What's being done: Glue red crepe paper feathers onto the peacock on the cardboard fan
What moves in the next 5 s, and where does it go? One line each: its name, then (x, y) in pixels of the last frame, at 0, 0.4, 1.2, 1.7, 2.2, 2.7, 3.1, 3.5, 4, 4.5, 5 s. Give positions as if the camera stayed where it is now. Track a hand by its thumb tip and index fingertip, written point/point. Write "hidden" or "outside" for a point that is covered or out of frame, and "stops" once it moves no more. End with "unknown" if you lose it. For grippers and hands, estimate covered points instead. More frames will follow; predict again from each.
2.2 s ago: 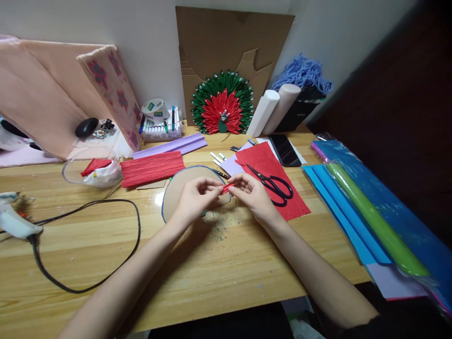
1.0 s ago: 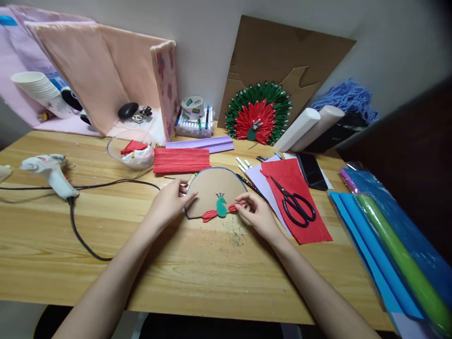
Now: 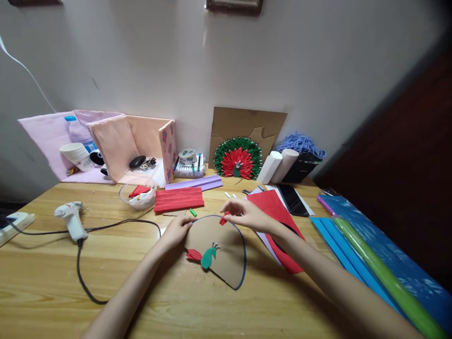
red crepe paper feather: (224, 219) (201, 234) (197, 247) stops
right hand: (225, 217)/(223, 214) (202, 235)/(199, 234) (203, 248)/(192, 253) (202, 248)/(190, 254) (201, 249)/(191, 251) stops

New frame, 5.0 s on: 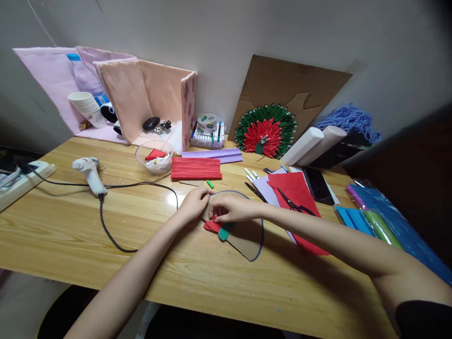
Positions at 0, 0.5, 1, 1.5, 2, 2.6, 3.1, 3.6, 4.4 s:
cardboard fan with green peacock: (234, 223) (219, 198) (220, 209) stops
red crepe paper feather: (215, 218) (237, 194) (202, 222) (165, 229) (68, 228) (7, 238) (13, 238) (38, 237) (23, 227)
white hot glue gun: (90, 173) (90, 173) (90, 173) (90, 173) (90, 173) (99, 157) (101, 199) (94, 202) (113, 191)
left hand: (209, 196)/(216, 195) (193, 195)/(198, 191) (194, 217)/(196, 207) (163, 225)/(166, 217) (55, 234)/(64, 227) outside/(7, 254) (2, 280)/(24, 254) (26, 279)/(40, 254) outside/(11, 225)
right hand: (217, 220)/(211, 220) (237, 194)/(233, 189) (203, 222)/(200, 213) (160, 229)/(163, 220) (92, 192)/(107, 182) (84, 179)/(90, 180) (93, 216)/(105, 228) (84, 220)/(107, 229) (104, 212)/(113, 218)

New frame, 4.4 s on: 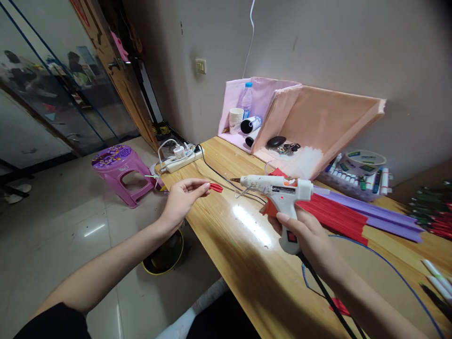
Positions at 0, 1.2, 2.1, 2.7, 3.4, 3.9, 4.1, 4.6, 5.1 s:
red crepe paper feather: (216, 187) (235, 190) (238, 190) (238, 188) (239, 191) (239, 188) (237, 187) (212, 174) (267, 214)
white hot glue gun: (281, 196) (302, 220) (299, 218) (299, 222) (301, 218) (300, 221) (298, 221) (232, 173) (228, 168)
left hand: (212, 184)/(209, 182) (230, 188)/(228, 185) (232, 191)/(230, 186) (231, 190)/(230, 185) (233, 191)/(231, 186) (233, 189)/(230, 184) (231, 188)/(229, 183) (206, 175)/(203, 171) (264, 206)/(260, 187)
right hand: (276, 212)/(271, 218) (291, 241)/(281, 237) (288, 238)/(286, 250) (287, 243)/(289, 258) (290, 238)/(294, 254) (288, 240)/(287, 253) (288, 241)/(287, 255) (229, 182)/(231, 182) (257, 181)/(256, 178)

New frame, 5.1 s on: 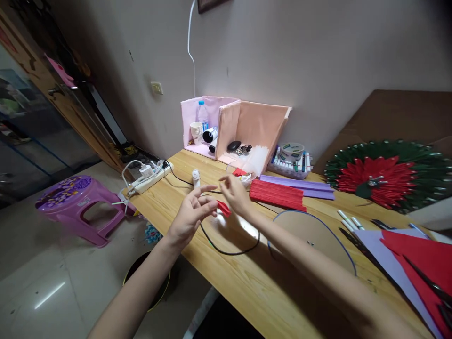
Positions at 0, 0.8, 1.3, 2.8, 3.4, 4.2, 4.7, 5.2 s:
cardboard fan with green peacock: (311, 241) (311, 241) (310, 238) (318, 271) (330, 286) (334, 289) stops
red crepe paper feather: (223, 208) (358, 263) (357, 225) (364, 229) (315, 250) (309, 256) stops
left hand: (218, 202)/(216, 188) (374, 264)/(367, 255) (288, 223)/(281, 224) (306, 224)/(308, 222) (306, 232)/(316, 231) stops
right hand: (219, 184)/(219, 182) (372, 257)/(371, 254) (373, 233)/(371, 232) (377, 235)/(376, 229) (317, 246)/(309, 242) (312, 252)/(302, 248) stops

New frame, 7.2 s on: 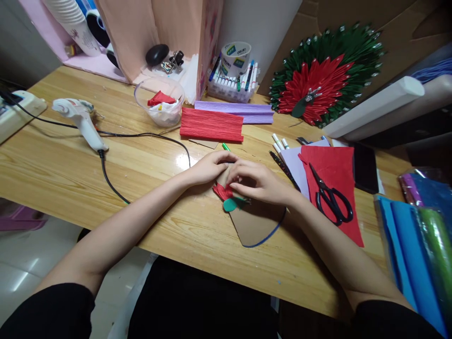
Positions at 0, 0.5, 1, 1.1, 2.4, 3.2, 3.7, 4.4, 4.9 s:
cardboard fan with green peacock: (252, 205) (250, 201) (250, 201) (250, 201) (250, 201) (251, 201) (250, 200) (242, 147) (260, 138)
red crepe paper feather: (229, 191) (230, 187) (231, 187) (231, 187) (232, 188) (232, 189) (234, 188) (251, 155) (251, 155)
left hand: (230, 167)/(242, 164) (228, 166)/(241, 162) (228, 166)/(241, 162) (228, 166)/(241, 163) (227, 166)/(242, 163) (228, 166)/(242, 163) (228, 166)/(241, 163) (205, 134)/(204, 129) (230, 142)/(220, 158)
right hand: (234, 189)/(228, 188) (239, 201)/(231, 199) (237, 201)/(230, 199) (237, 201)/(230, 199) (239, 199)/(231, 199) (240, 200)/(232, 199) (241, 194)/(233, 193) (284, 153)/(287, 143) (288, 150)/(283, 138)

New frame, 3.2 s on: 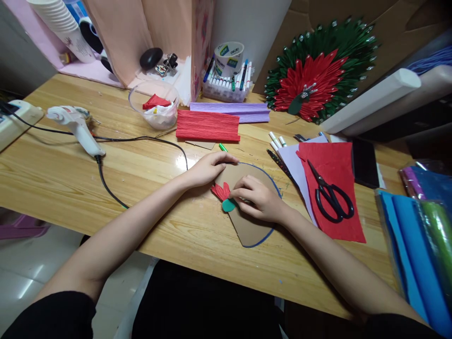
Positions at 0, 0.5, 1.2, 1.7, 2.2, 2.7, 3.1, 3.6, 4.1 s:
cardboard fan with green peacock: (249, 201) (249, 200) (238, 147) (255, 138) (250, 145) (249, 151) (248, 152) (246, 152) (253, 147)
red crepe paper feather: (226, 190) (228, 189) (242, 156) stops
left hand: (225, 167)/(239, 163) (225, 166)/(238, 163) (201, 136)/(199, 131) (225, 143)/(216, 159) (197, 125)/(203, 123) (223, 160)/(224, 161) (227, 163)/(222, 164) (228, 166)/(227, 153) (220, 153)/(224, 151)
right hand: (238, 200)/(230, 199) (239, 194)/(231, 194) (280, 152)/(283, 141) (284, 148)/(279, 136) (280, 153)/(273, 142) (272, 159)/(266, 148) (271, 160)/(266, 148) (271, 161)/(267, 146) (277, 156)/(270, 147)

